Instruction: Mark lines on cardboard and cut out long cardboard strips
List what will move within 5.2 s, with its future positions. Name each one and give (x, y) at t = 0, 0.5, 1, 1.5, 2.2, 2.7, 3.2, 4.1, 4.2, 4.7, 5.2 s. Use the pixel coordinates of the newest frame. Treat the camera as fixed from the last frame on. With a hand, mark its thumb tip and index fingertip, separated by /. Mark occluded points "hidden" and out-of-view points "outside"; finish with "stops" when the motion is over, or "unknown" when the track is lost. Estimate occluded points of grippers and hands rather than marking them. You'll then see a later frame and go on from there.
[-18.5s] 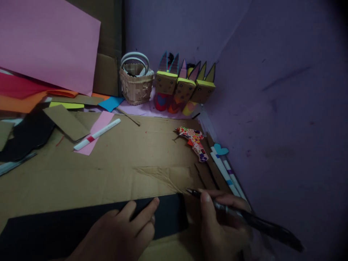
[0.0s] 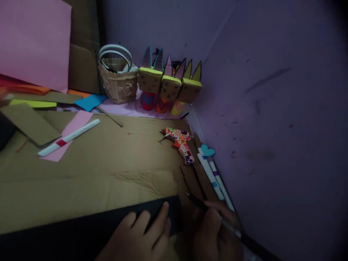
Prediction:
black pen: (228, 226) (232, 232) (191, 237) (188, 242) (209, 239) (179, 194) (185, 189) (187, 189) (187, 189) (188, 190) (154, 182)
black paper strip: (79, 238) (79, 238) (80, 241) (97, 238) (97, 228) (89, 192) (92, 186) (101, 177) (102, 175) (88, 144) outside
right hand: (210, 207)/(200, 206) (216, 212)/(207, 199) (176, 234)/(181, 216) (167, 243)/(176, 223) (181, 223)/(192, 215) (160, 184)/(168, 176) (168, 179)/(176, 172) unknown

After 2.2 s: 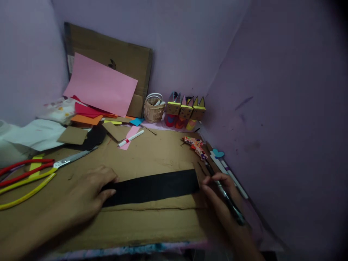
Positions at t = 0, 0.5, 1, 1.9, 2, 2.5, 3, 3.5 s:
black pen: (223, 191) (198, 165) (200, 165) (203, 163) (203, 163) (205, 162) (183, 155) (172, 152)
black paper strip: (150, 188) (146, 162) (143, 162) (143, 164) (143, 163) (138, 141) (75, 90) (79, 91)
left hand: (115, 184)/(117, 187) (109, 160)/(122, 159) (98, 160)/(113, 155) (111, 161)/(111, 152) (112, 164)/(112, 153) (114, 139)/(114, 141) (75, 115)/(75, 118) (101, 103)/(102, 108)
right hand: (203, 184)/(210, 180) (187, 161)/(192, 155) (192, 160)/(196, 157) unknown

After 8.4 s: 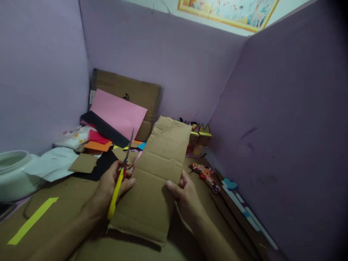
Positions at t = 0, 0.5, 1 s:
rectangular brown cardboard piece: (156, 174) (155, 172) (161, 166)
right hand: (166, 182)/(169, 165) (160, 194)/(165, 171) (165, 189)/(172, 167)

